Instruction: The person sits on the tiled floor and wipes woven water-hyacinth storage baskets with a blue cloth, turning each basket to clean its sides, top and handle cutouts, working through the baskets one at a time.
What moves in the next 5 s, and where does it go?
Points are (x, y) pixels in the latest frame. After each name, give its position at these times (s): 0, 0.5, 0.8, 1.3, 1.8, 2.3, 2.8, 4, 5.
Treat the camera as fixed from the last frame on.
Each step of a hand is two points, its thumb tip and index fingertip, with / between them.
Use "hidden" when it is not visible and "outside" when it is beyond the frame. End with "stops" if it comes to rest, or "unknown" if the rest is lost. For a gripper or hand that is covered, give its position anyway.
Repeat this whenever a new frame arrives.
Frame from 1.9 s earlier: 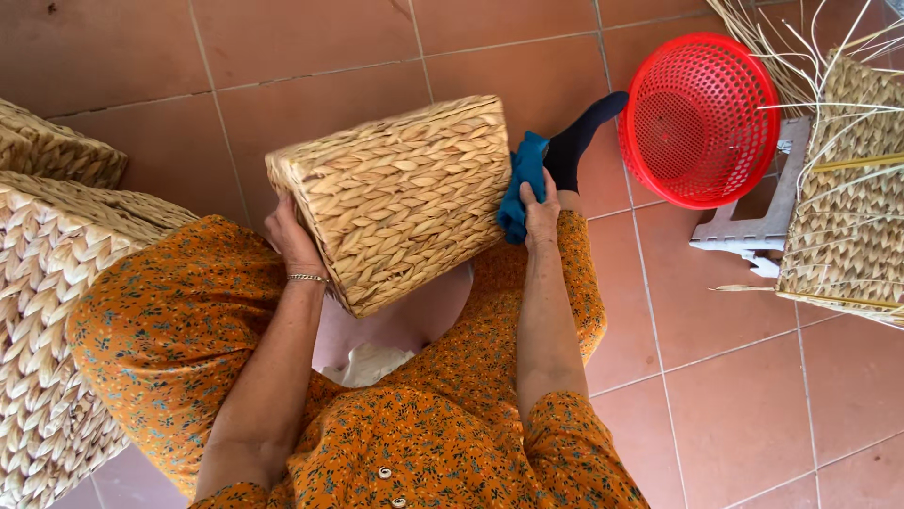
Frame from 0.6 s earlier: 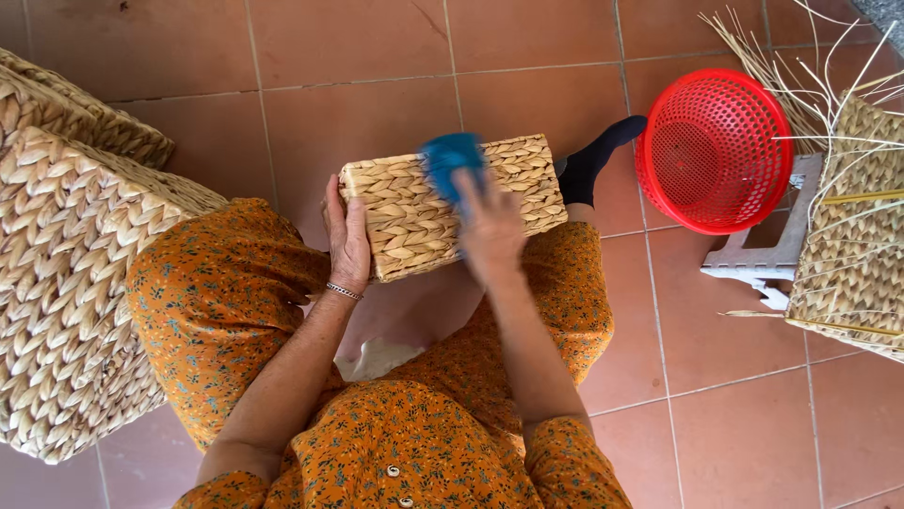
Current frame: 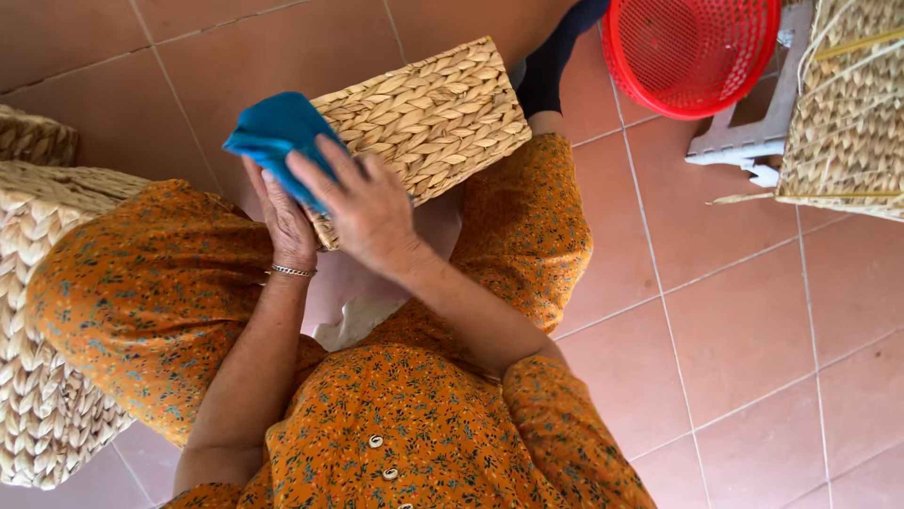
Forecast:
small rectangular woven basket with handle cutouts: (410, 139) (386, 139) (390, 139) (392, 140) (401, 144) (408, 135) (384, 146) (380, 129) (378, 138)
blue cloth: (282, 139) (415, 82) (319, 116) (401, 93) (503, 67) (289, 144) (468, 72) (312, 116) (515, 78)
left hand: (271, 177)/(245, 142) (294, 161)/(245, 133) (283, 166)/(242, 141) (301, 159)/(259, 134) (320, 154)/(279, 132) (295, 160)/(270, 131) (285, 153)/(255, 129) (255, 172)/(227, 134) (264, 162)/(231, 138)
right hand: (341, 186)/(309, 156) (409, 151)/(414, 88) (375, 162)/(349, 125) (416, 147)/(407, 102) (496, 100)/(498, 58) (338, 188)/(307, 157) (461, 136)/(461, 71) (365, 168)/(332, 135) (519, 108)/(529, 66)

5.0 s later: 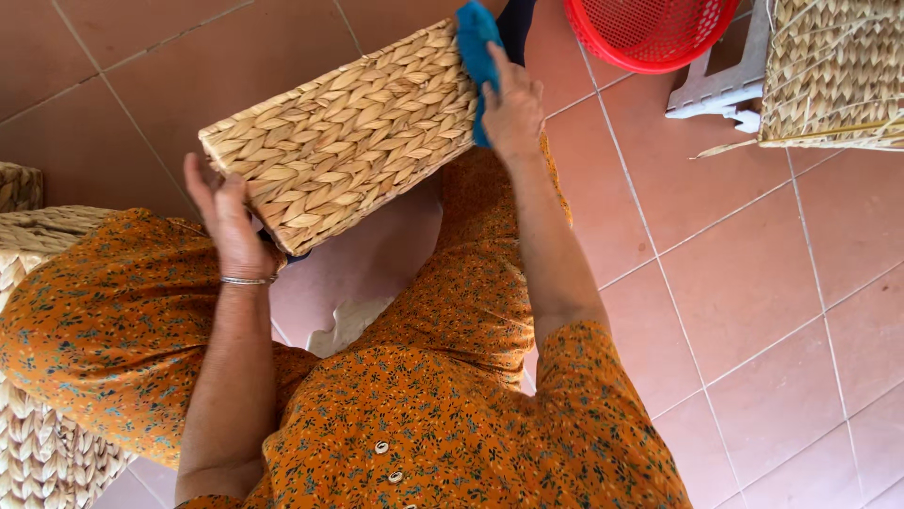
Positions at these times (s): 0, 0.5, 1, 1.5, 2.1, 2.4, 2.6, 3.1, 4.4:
small rectangular woven basket with handle cutouts: (346, 139) (345, 122) (349, 122) (360, 128) (357, 121) (348, 125) (346, 124) (352, 118) (416, 106)
blue cloth: (479, 57) (513, 79) (509, 67) (310, 177) (288, 162) (390, 101) (473, 64) (342, 130) (472, 104)
left hand: (233, 179)/(196, 159) (228, 160)/(210, 149) (332, 193)/(276, 158) (345, 221)/(284, 164) (328, 199)/(298, 158) (325, 196)/(268, 129) (334, 196)/(283, 128) (317, 197)/(266, 129) (298, 151)/(299, 152)
right hand: (488, 87)/(491, 42) (519, 87)/(522, 66) (512, 99)/(527, 66) (359, 212)/(330, 192) (341, 203)/(306, 170) (447, 139)/(408, 113) (479, 115)/(470, 68) (397, 155)/(362, 135) (474, 163)/(496, 113)

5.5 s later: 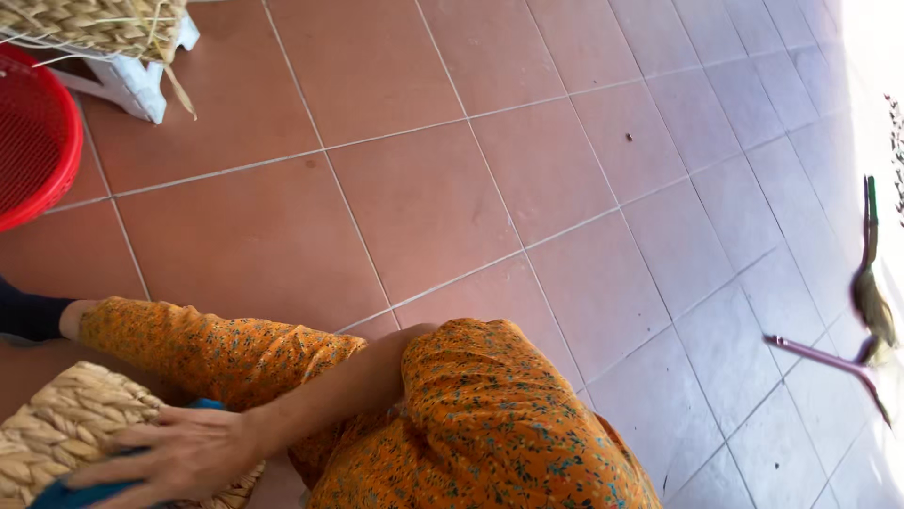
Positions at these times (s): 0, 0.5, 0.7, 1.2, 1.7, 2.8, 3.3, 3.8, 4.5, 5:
small rectangular woven basket with handle cutouts: hidden hidden hidden outside (149, 464) (136, 438) (171, 451) (138, 453) (149, 453) (132, 441)
blue cloth: (99, 484) (209, 452) (205, 411) outside (64, 445) (243, 507) (19, 499) (34, 415) (98, 412) (202, 480)
right hand: (139, 498)/outside outside (144, 490)/(97, 498) outside (27, 414)/outside (283, 485)/outside (77, 470)/outside (78, 384)/(31, 439) (157, 413)/(92, 427) (249, 463)/(235, 490)

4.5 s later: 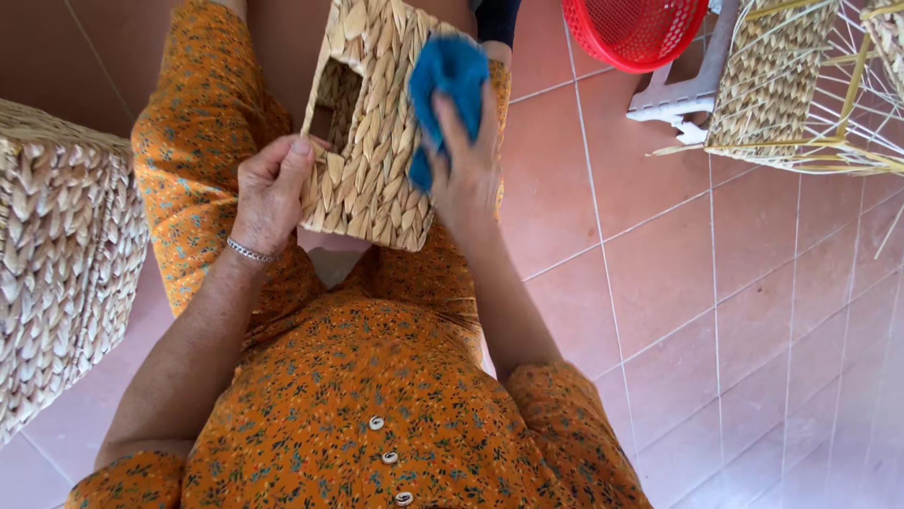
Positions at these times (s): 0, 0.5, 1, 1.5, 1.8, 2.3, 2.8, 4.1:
small rectangular woven basket with handle cutouts: (384, 124) (389, 106) (378, 135) (403, 104) (384, 119) (396, 122) (399, 98) (387, 116)
blue cloth: (446, 96) (370, 179) (340, 30) (373, 140) (410, 36) (388, 96) (371, 172) (419, 26)
left hand: (305, 143)/(326, 150) (245, 127)/(311, 141) (304, 133)/(334, 147) (290, 140)/(339, 152) (305, 145)/(334, 152) (312, 147)/(334, 158) (306, 138)/(330, 148) (316, 136)/(336, 147)
right hand: (431, 137)/(439, 94) (379, 217)/(359, 209) (361, 32)/outside (392, 171)/(375, 159) (398, 12)/outside (402, 124)/(387, 108) (376, 213)/(359, 189) outside

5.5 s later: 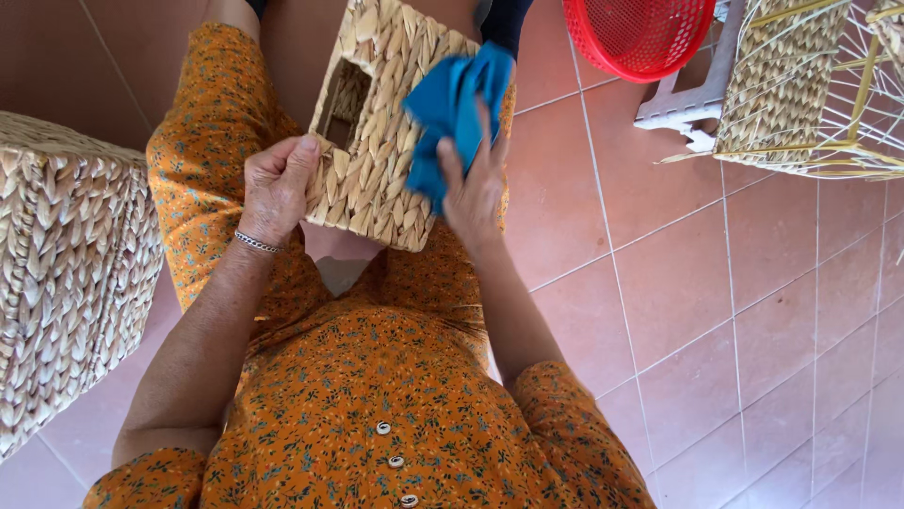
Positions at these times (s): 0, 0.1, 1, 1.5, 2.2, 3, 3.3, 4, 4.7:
blue cloth: (455, 113) (478, 70) (389, 125) (369, 114) (402, 144) (403, 163) (377, 165) (391, 146) (377, 134)
left hand: (310, 144)/(326, 149) (314, 142)/(329, 147) (383, 155)/(361, 94) (364, 155)/(384, 123) (358, 148)/(392, 118) (377, 164)/(403, 147) (362, 174)/(382, 147) (390, 162)/(375, 144) (360, 169)/(368, 164)
right hand: (447, 141)/(483, 101) (465, 88)/(501, 43) (433, 155)/(458, 95) (381, 205)/(376, 168) (434, 158)/(439, 133) (450, 145)/(415, 126) (424, 158)/(408, 147) (372, 238)/(436, 143) (401, 190)/(407, 129)

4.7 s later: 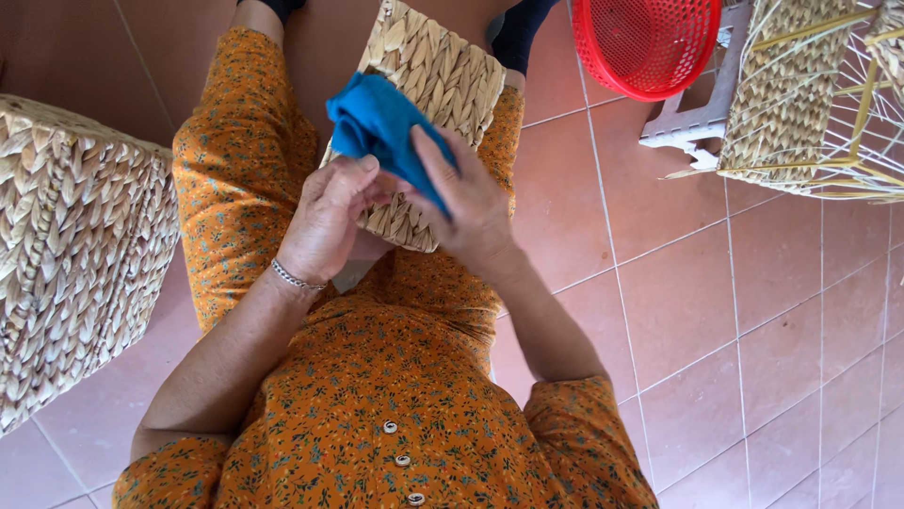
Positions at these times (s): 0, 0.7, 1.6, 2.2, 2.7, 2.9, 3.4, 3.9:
small rectangular woven basket with handle cutouts: (421, 120) (409, 130) (410, 130) (418, 122) (405, 134) (393, 139) (409, 86) (392, 80)
blue cloth: (388, 134) (392, 114) (451, 34) (398, 166) (466, 46) (497, 71) (527, 84) (434, 150)
left hand: (370, 169)/(379, 165) (307, 132)/(346, 135) (337, 138)/(351, 140) (334, 129)/(350, 135) (326, 114)/(337, 113) (329, 23)/(355, 56) (314, 22)/(325, 26) (309, 134)/(317, 127)
right hand: (409, 191)/(418, 130) (432, 125)/(412, 95) (478, 83)/(476, 29) (445, 184)/(426, 167) (466, 91)/(501, 47) (492, 94)/(491, 83) (529, 116)/(517, 94) (439, 173)/(449, 151)

